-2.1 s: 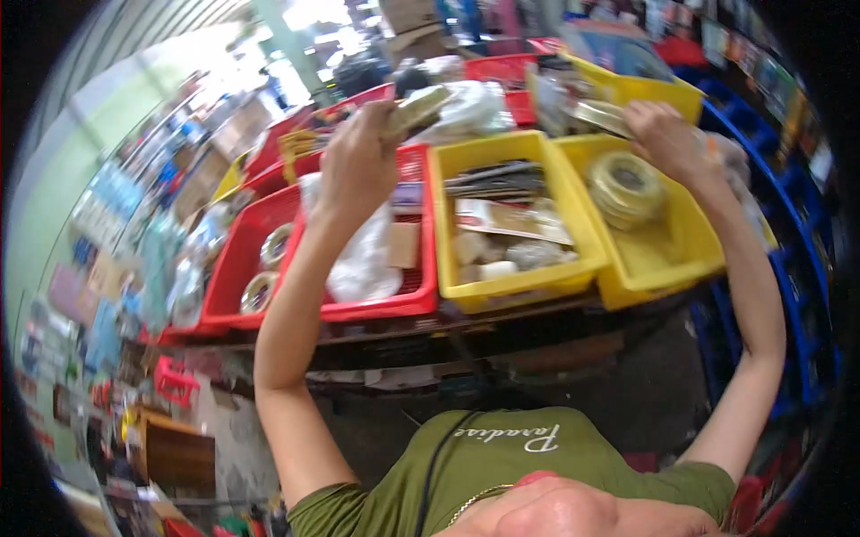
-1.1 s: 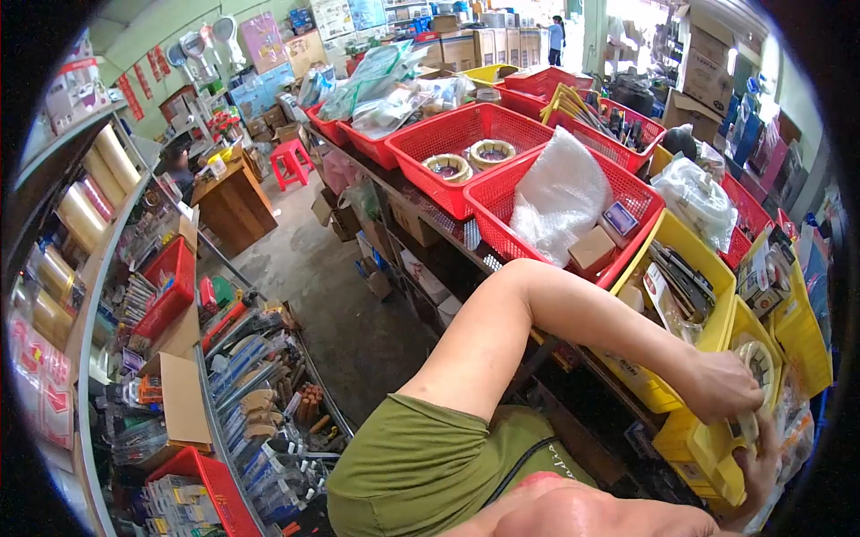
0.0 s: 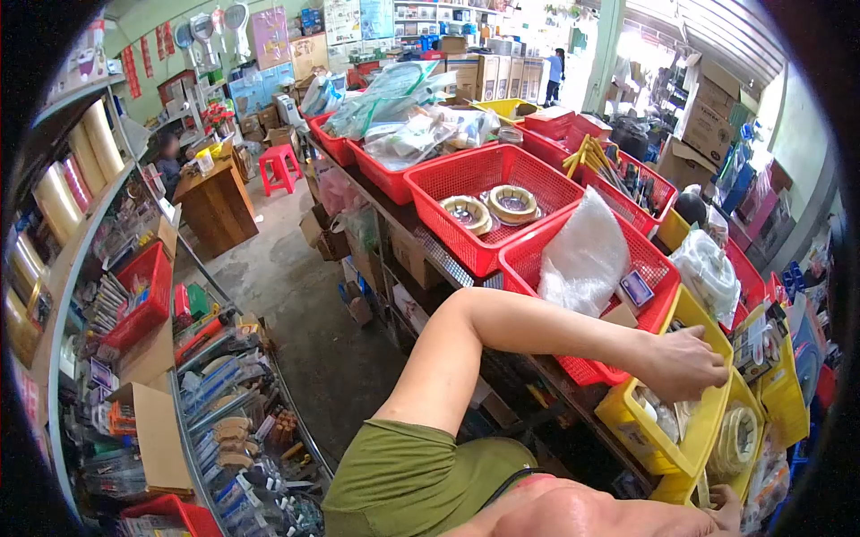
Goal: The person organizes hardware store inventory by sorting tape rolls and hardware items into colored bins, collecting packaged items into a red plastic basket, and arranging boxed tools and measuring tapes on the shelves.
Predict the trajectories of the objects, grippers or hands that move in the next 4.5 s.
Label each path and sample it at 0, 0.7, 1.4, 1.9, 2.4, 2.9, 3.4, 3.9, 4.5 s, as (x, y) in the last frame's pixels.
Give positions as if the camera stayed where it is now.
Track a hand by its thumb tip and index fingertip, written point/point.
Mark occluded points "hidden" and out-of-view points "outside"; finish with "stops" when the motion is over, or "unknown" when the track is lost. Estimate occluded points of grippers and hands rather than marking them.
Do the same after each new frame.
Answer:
cream masking tape roll: (512, 203) (512, 203) (508, 196) (499, 186) (502, 175) (513, 142) (734, 271) (736, 478) (716, 496)
cream masking tape roll: (465, 213) (465, 213) (472, 210) (477, 208) (481, 211) (487, 220) (493, 218) (496, 184) (712, 270)
left hand: (688, 405)/(708, 384) (469, 220)/(482, 200) (469, 222)/(463, 216) (477, 214)/(477, 210) (472, 234)/(494, 230) (480, 226)/(497, 223) (486, 221)/(503, 225) (485, 188)/(507, 177) (706, 292)/(739, 272)
right hand: (703, 505)/(714, 484) (706, 359)/(714, 332) (508, 221)/(505, 208) (503, 197)/(508, 194) (509, 184)/(514, 179) (520, 158)/(524, 158) (741, 315)/(747, 312) (733, 500)/(746, 482) (697, 514)/(719, 493)

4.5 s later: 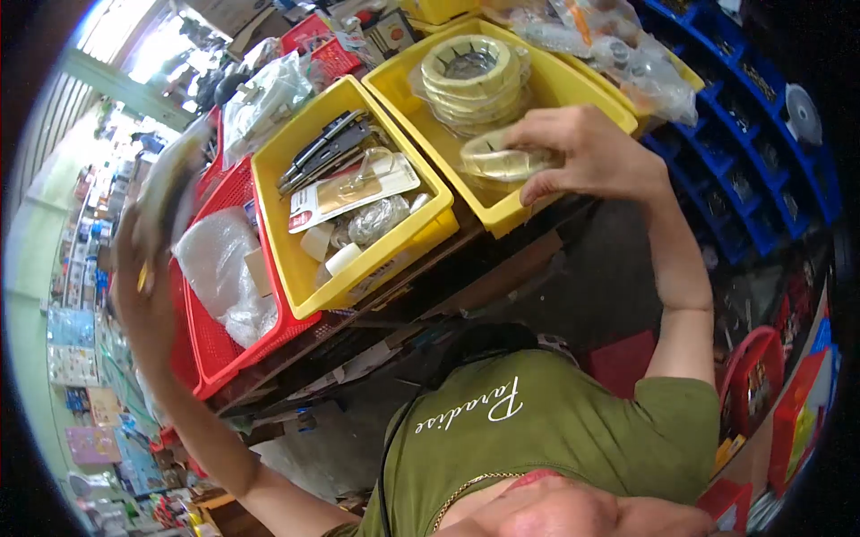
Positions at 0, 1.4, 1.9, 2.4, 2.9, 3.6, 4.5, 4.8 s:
cream masking tape roll: (172, 195) (498, 136) hidden hidden hidden (493, 154) stops
red plastic mesh basket: (182, 342) (182, 342) (182, 342) (182, 342) (182, 342) (182, 342) (137, 428) (154, 444)
red basket with bubble wrap and small boxes: (242, 275) (242, 275) (242, 275) (242, 275) (242, 275) (242, 275) (216, 336) (211, 320)
left hand: (160, 253)/(133, 209) (522, 184)/(528, 147) (522, 174)/(524, 145) (345, 401)/(333, 402) (311, 339)/(297, 334) (209, 397)/(182, 395) (171, 493)/(161, 500) (182, 507)/(172, 513)
right hand: (533, 190)/(510, 143) (554, 155)/(553, 139) (532, 152)/(537, 133) (566, 141)/(586, 127) (363, 341)/(358, 316) (254, 390)/(219, 384) (228, 397)/(217, 398) (216, 376)/(209, 376)

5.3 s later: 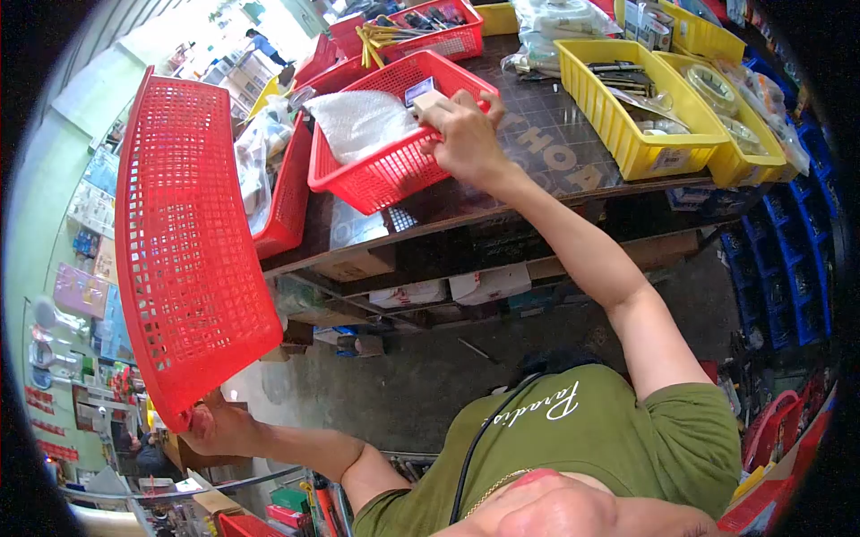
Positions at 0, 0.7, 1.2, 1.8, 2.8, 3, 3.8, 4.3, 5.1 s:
red plastic mesh basket: (192, 242) (211, 271) (221, 227) (246, 185) (275, 155) (330, 112) (779, 251) (811, 342) (796, 297)
red basket with bubble wrap and small boxes: (396, 130) (359, 150) (372, 142) (372, 142) (372, 142) (372, 142) (372, 142) hidden hidden
yellow bin with blades and packaged hardware: (637, 107) (637, 107) (639, 108) (599, 126) (481, 125) (472, 125) (452, 116) (452, 116) hidden
left hand: (202, 379)/(160, 387) (216, 407)/(179, 412) (228, 383)/(183, 394) (235, 346)/(197, 359) (239, 335)/(189, 341) (268, 310)/(206, 317) (751, 281)/(744, 265) (786, 337)/(782, 315) (776, 253)/(770, 260)
right hand: (428, 142)/(424, 131) (368, 218)/(350, 199) (663, 159)/(667, 122) (608, 177)/(618, 160) (508, 166)/(500, 154) (507, 164)/(500, 155) unknown

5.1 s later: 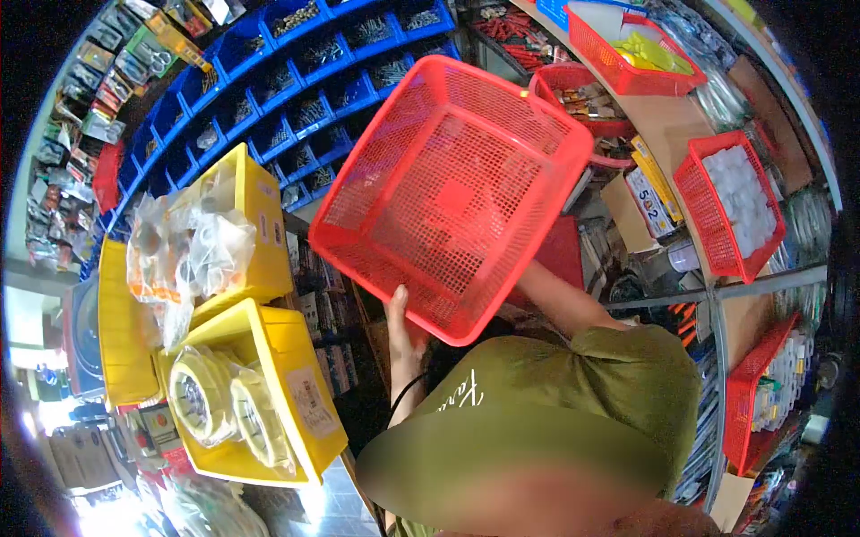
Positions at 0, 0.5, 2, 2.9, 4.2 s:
red plastic mesh basket: (451, 199) (391, 148) (215, 188) (149, 256) (123, 345)
left hand: (397, 288)/(400, 267) (367, 211)/(368, 206) (218, 207)/(219, 224) (147, 269)/(152, 282) (118, 340)/(130, 355)

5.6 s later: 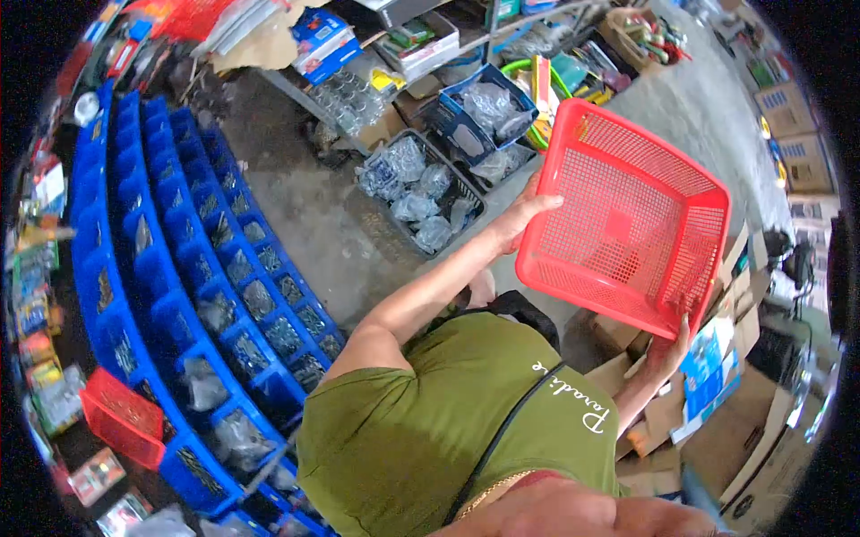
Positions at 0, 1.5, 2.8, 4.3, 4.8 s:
red plastic mesh basket: (622, 222) (384, 237) (288, 330) (171, 168) (158, 114)
left hand: (559, 202)/(560, 169) (419, 319)/(410, 298) (359, 378)/(331, 387) (173, 224)/(173, 214) (128, 180)/(136, 164)
right hand: (686, 317)/(692, 298) (450, 110)/(442, 111) (328, 269)/(306, 250) (122, 107)/(115, 96) (143, 28)/outside

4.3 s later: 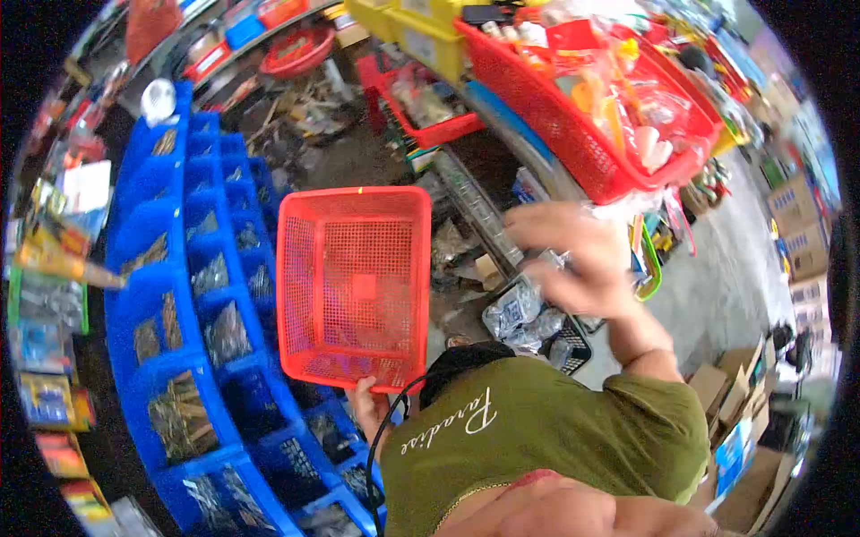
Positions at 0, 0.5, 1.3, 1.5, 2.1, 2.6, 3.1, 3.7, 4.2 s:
red plastic mesh basket: (355, 287) (360, 201) (417, 238) (445, 297) (658, 397) (685, 346) (647, 298) (620, 269) (619, 268)
orange and teal plastic packet: hidden (613, 70) (570, 111) (468, 298) (655, 429) (677, 364) (642, 306) (614, 273) (610, 273)
left hand: (372, 378)/(351, 353) (284, 285)/(287, 255) (302, 268)/(322, 225) (335, 282)/(362, 241) (583, 378)/(608, 341) (690, 281)/(687, 264) (631, 311)/(610, 303) (625, 357)/(614, 357) (635, 363)/(620, 363)
right hand: (530, 250)/(520, 210) (559, 99)/(580, 59) (622, 81)/(608, 79) (444, 276)/(449, 268) (720, 419)/(746, 392) (718, 422)/(725, 400) (678, 342)/(681, 331) (643, 297)/(646, 293) (641, 296)/(640, 294)

